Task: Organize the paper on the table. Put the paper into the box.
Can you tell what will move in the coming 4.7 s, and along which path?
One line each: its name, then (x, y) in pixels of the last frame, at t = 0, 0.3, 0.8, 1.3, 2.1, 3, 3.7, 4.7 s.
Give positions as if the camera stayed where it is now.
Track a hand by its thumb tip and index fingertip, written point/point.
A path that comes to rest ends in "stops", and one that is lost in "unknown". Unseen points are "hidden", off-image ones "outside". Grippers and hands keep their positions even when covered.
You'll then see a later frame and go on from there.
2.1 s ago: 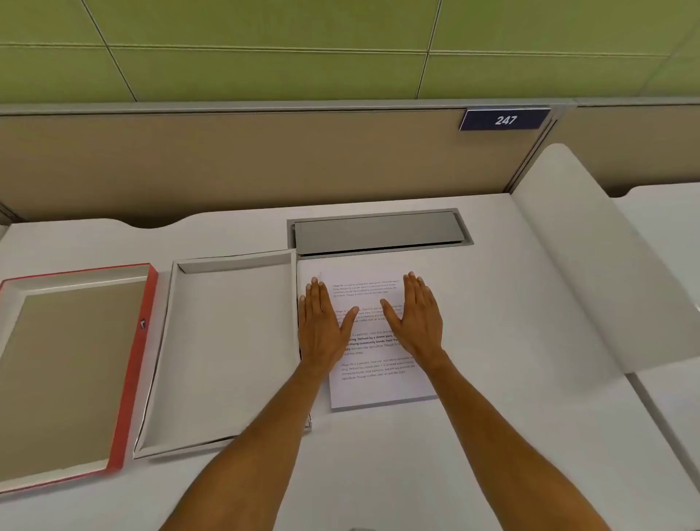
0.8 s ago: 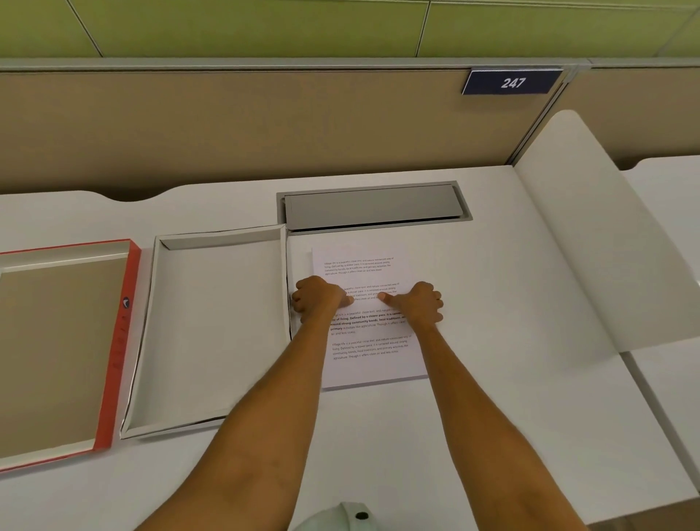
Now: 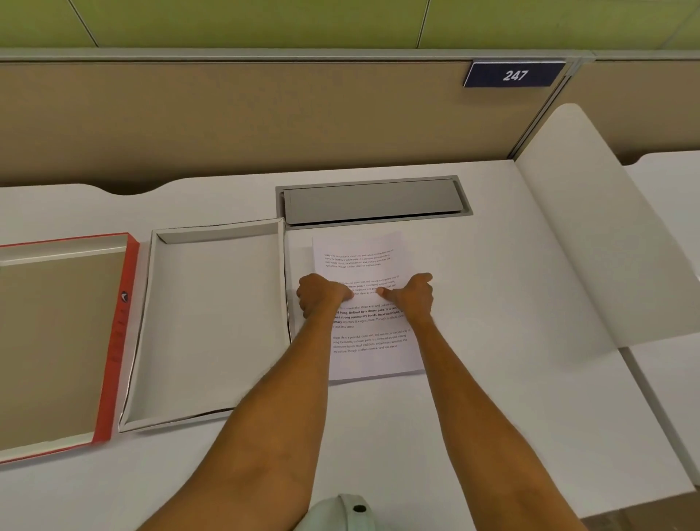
stack of printed white paper: (366, 302) (366, 303) (379, 275) (397, 272) (395, 275) (355, 283) (254, 298) (211, 304)
left hand: (355, 294)/(325, 292) (353, 293)/(332, 292) (365, 269)/(340, 263) (370, 279)/(345, 267) (371, 286)/(333, 257) (336, 272)/(316, 267) (239, 289)/(223, 286) (193, 297)/(185, 297)
right hand: (377, 289)/(412, 283) (378, 290)/(404, 292) (393, 267)/(429, 258) (401, 278)/(447, 255) (400, 282)/(444, 256) (371, 270)/(406, 264) (274, 283)/(311, 275) (234, 291)/(264, 281)

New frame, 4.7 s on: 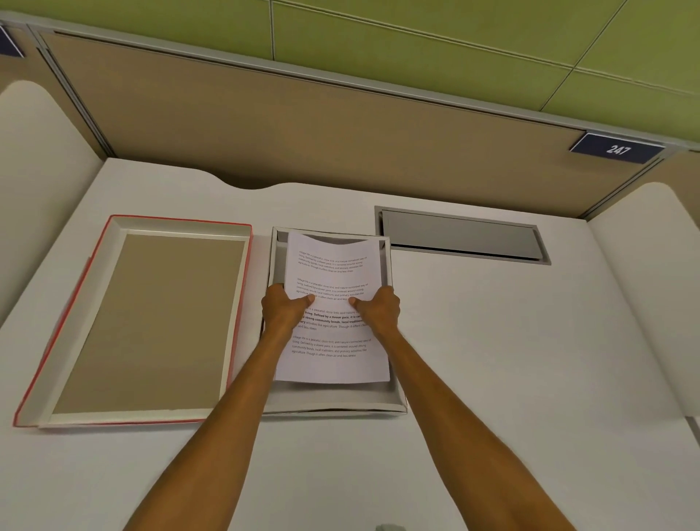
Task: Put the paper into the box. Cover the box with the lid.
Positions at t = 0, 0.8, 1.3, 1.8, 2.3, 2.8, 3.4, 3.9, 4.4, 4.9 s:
left hand: (314, 297)/(300, 295) (311, 302)/(298, 299) (311, 308)/(291, 302) (312, 309)/(289, 304) (313, 306)/(286, 294) (351, 369)/(345, 363) (346, 370)/(338, 362) (346, 373)/(337, 361) (215, 281)/(201, 268) (84, 326)/(49, 320)
right hand: (350, 298)/(373, 293) (353, 302)/(372, 297) (348, 308)/(374, 298) (350, 304)/(378, 294) (349, 303)/(375, 293) (334, 262)/(341, 245) (324, 269)/(327, 248) (323, 268)/(327, 248) (267, 256)/(284, 237) (219, 336)/(238, 329)

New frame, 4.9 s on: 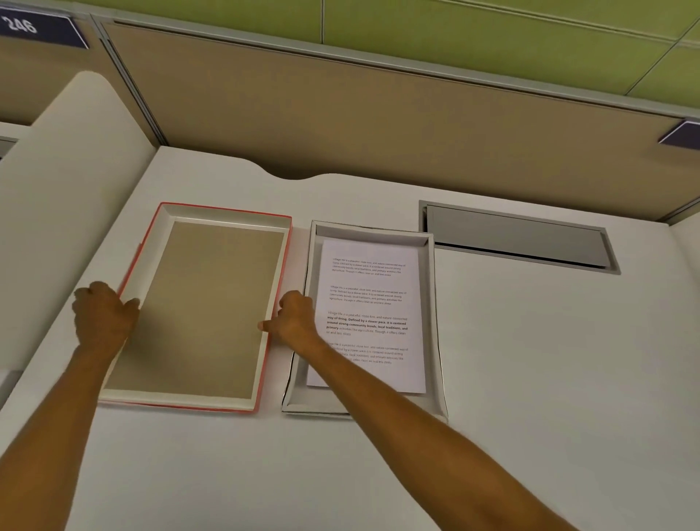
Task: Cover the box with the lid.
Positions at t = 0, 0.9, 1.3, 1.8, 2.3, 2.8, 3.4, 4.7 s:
red-edged cardboard box lid: (199, 305) (193, 290) (225, 290) (217, 275) (346, 289) (373, 315) stops
left hand: (134, 309)/(104, 302) (124, 284)/(88, 252) (204, 289)/(161, 228) (203, 261)/(226, 280) (268, 263)/(281, 255) (308, 284)/(294, 264) (309, 286)/(295, 265) (352, 302)/(330, 268)
right hand: (255, 329)/(274, 323) (174, 262)/(196, 270) (183, 251)/(191, 250) (247, 236)/(244, 232) (437, 243)/(425, 257) (447, 304)/(438, 312) (442, 311)/(430, 319) (395, 308)/(423, 277)

